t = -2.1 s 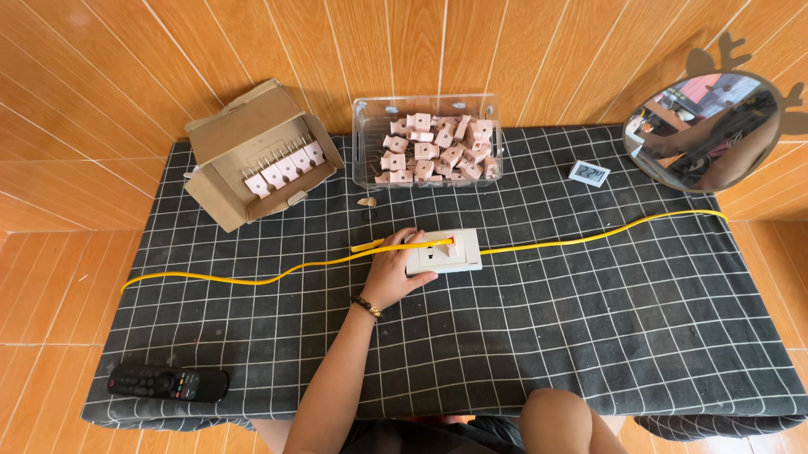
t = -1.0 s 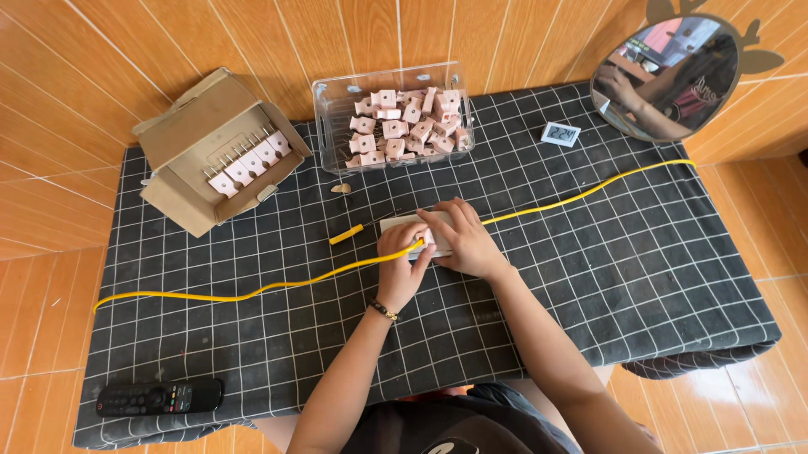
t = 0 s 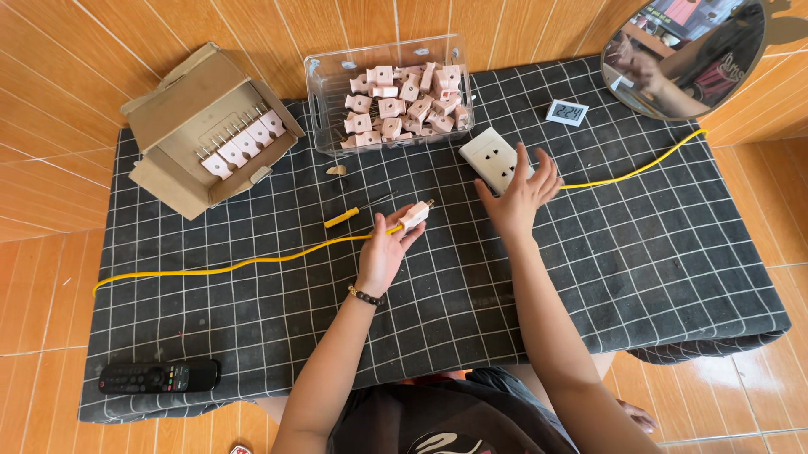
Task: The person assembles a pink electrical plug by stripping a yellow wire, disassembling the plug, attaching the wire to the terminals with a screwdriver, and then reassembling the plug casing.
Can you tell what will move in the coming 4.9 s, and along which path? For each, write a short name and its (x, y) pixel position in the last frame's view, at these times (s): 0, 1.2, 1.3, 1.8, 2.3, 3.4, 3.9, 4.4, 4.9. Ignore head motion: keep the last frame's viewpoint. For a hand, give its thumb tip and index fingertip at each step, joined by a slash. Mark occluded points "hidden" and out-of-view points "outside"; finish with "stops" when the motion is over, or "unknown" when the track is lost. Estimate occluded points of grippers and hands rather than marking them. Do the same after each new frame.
yellow wire: (252, 261) (269, 257) (268, 256) (279, 253) (275, 247) (274, 253) stops
yellow-handled screwdriver: (352, 212) (351, 214) (354, 216) (399, 234) (397, 226) (387, 221) stops
pink plug casing half: (415, 218) (446, 194) (444, 195) (450, 193) (447, 195) stops
pink plug casing half: (413, 213) (443, 191) (441, 192) (447, 190) (443, 193) (437, 196) stops
metal plug pin: (429, 203) (454, 173) (450, 173) (455, 172) (452, 176) (439, 184) stops
metal plug pin: hidden (444, 171) (441, 172) (445, 170) (441, 173) (436, 182) stops
left hand: (379, 212)/(413, 204) (348, 220)/(345, 206) (350, 224)/(350, 209) (401, 237)/(401, 223) (394, 230)/(394, 216) (373, 219)/(383, 212) (371, 217)/(382, 222) (389, 227)/(385, 208) (382, 227)/(381, 210)
right hand: (480, 184)/(521, 145) (455, 184)/(432, 180) (455, 184)/(429, 180) (461, 180)/(433, 179) (457, 186)/(431, 181) (436, 202)/(435, 192) stops

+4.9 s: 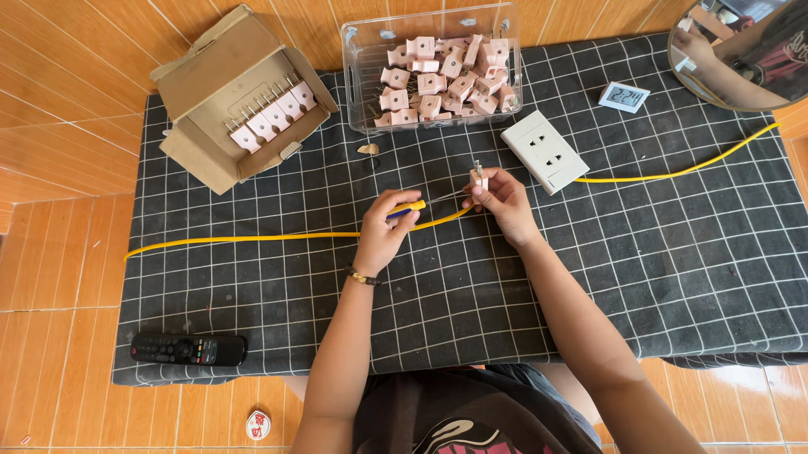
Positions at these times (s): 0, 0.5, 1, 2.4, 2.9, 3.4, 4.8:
yellow-handled screwdriver: (418, 204) (416, 206) (417, 209) (420, 201) (431, 225) (424, 220) (423, 218)
pink plug casing half: (482, 182) (480, 183) (479, 181) (488, 175) (490, 177) (506, 175) (484, 145)
pink plug casing half: (475, 179) (473, 182) (473, 180) (473, 165) (469, 160) stops
metal plug pin: (478, 166) (476, 169) (476, 169) hidden (494, 166) (494, 159) (485, 156)
left hand: (417, 211)/(418, 193) (407, 201)/(415, 197) (407, 199)/(418, 204) (415, 201)/(417, 193) (430, 229)/(433, 212) (422, 223)/(424, 210) (420, 220)/(423, 206)
right hand: (472, 187)/(472, 176) (467, 191)/(469, 177) (466, 190)/(467, 177) (483, 169)/(478, 162) (486, 168)/(471, 171) (497, 170)/(502, 161) (469, 189)/(475, 180)

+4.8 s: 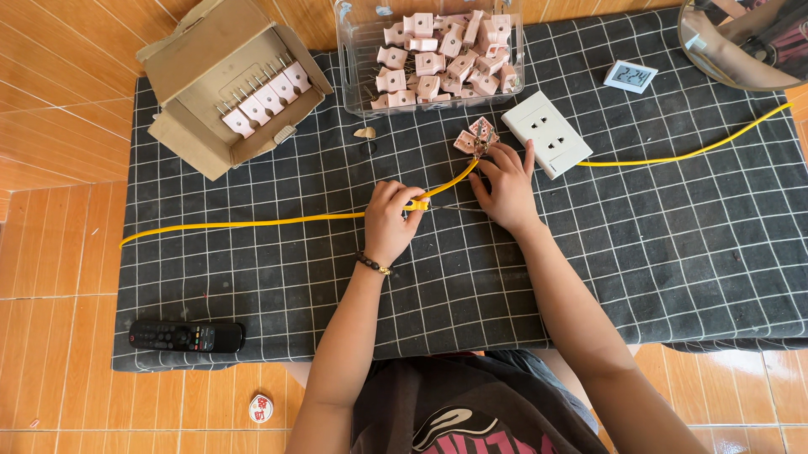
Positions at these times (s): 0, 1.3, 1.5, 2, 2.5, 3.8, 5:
metal plug pin: (486, 140) (484, 141) (484, 141) (484, 141) (484, 141) (485, 151) (476, 163)
metal plug pin: (478, 140) (477, 140) (477, 140) (477, 140) (477, 140) (479, 149) (470, 159)
right hand: (469, 175)/(476, 165) (462, 188)/(460, 177) (470, 181)/(466, 171) (454, 198)/(445, 187) (452, 199)/(444, 184) (493, 155)/(489, 152) (482, 162)/(477, 163)

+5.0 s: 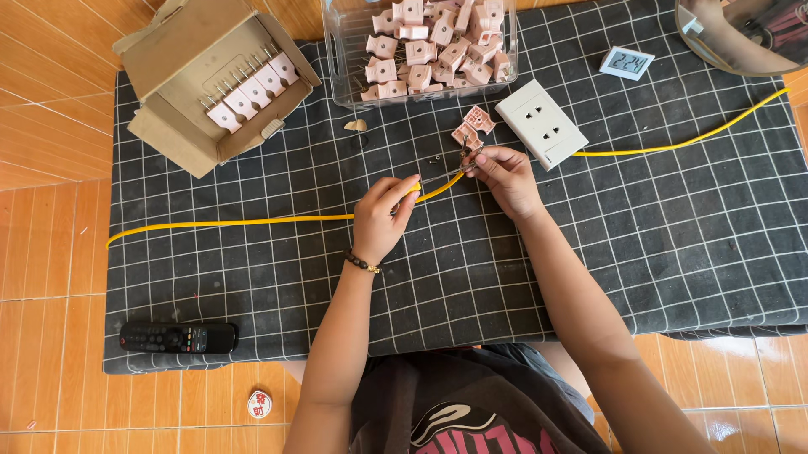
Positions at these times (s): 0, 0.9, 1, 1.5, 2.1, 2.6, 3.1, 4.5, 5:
yellow-handled screwdriver: (415, 187) (412, 187) (410, 186) (411, 195) (422, 205) (423, 206) (424, 209) (411, 189) (412, 191)
metal plug pin: (465, 151) (465, 157) (464, 157) (461, 159) (459, 161) (459, 164) (461, 166) (463, 176) (464, 179)
left hand: (415, 192)/(419, 177) (412, 190)/(412, 171) (407, 186)/(411, 179) (407, 187)/(412, 195) (425, 208)/(426, 198) (426, 209)/(427, 198) (426, 211)/(429, 200) (411, 192)/(414, 181) (405, 189)/(414, 182)

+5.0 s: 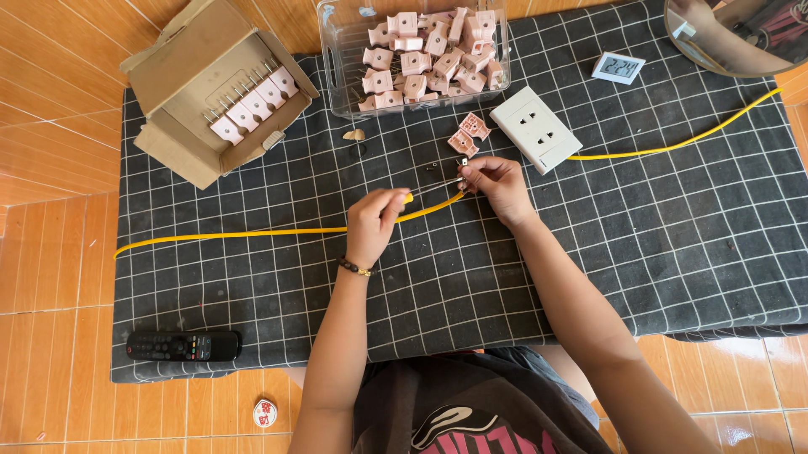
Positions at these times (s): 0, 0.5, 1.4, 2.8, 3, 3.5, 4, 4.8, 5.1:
yellow wire: (294, 231) (295, 231) (291, 229) (250, 226) stops
yellow-handled screwdriver: (409, 197) (405, 199) (409, 204) (367, 193) (399, 210) (420, 219) stops
pink plug casing half: (475, 126) (475, 126) (475, 126) (475, 126) (475, 126) (475, 126) (475, 126) (488, 169) (489, 170)
metal plug pin: (462, 173) (462, 171) (463, 172) (469, 166) (449, 178) (436, 204) stops
left hand: (402, 195)/(411, 188) (399, 194)/(405, 194) (421, 212)/(414, 201) (371, 189)/(367, 177) (413, 200)/(416, 186) (426, 206)/(434, 197) (428, 207)/(436, 203) stops
right hand: (461, 168)/(461, 169) (460, 168)/(459, 168) (468, 160)/(463, 163) (470, 159)/(469, 156) (450, 182)/(450, 175) (435, 210)/(431, 202) (452, 178)/(469, 136) (483, 168)/(494, 173) (480, 178)/(499, 162)

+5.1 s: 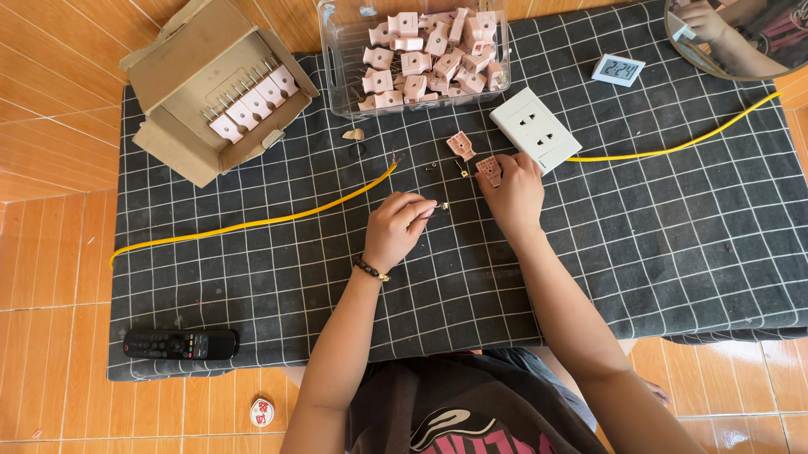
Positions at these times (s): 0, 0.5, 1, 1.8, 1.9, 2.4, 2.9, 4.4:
yellow-handled screwdriver: (423, 217) (405, 221) (411, 221) (406, 223) (406, 223) (405, 222) hidden (418, 196)
pink plug casing half: (490, 170) (445, 200) (444, 208) (444, 210) (445, 210) (444, 213) (451, 189) (476, 163)
metal plug pin: (442, 206) (431, 203) (434, 208) (435, 206) (436, 206) (436, 208) (441, 181) (470, 154)
left hand: (427, 208)/(435, 203) (421, 203)/(429, 197) (422, 206)/(432, 203) (422, 205)/(431, 201) (422, 205)/(431, 201) (421, 204)/(430, 201) (389, 197)/(417, 194) (422, 206)/(420, 191)
right hand: (480, 178)/(499, 162) (438, 215)/(434, 199) (433, 217)/(429, 206) (434, 212)/(428, 206) (434, 212)/(428, 206) (437, 217)/(429, 213) (447, 188)/(439, 185) (469, 162)/(470, 152)

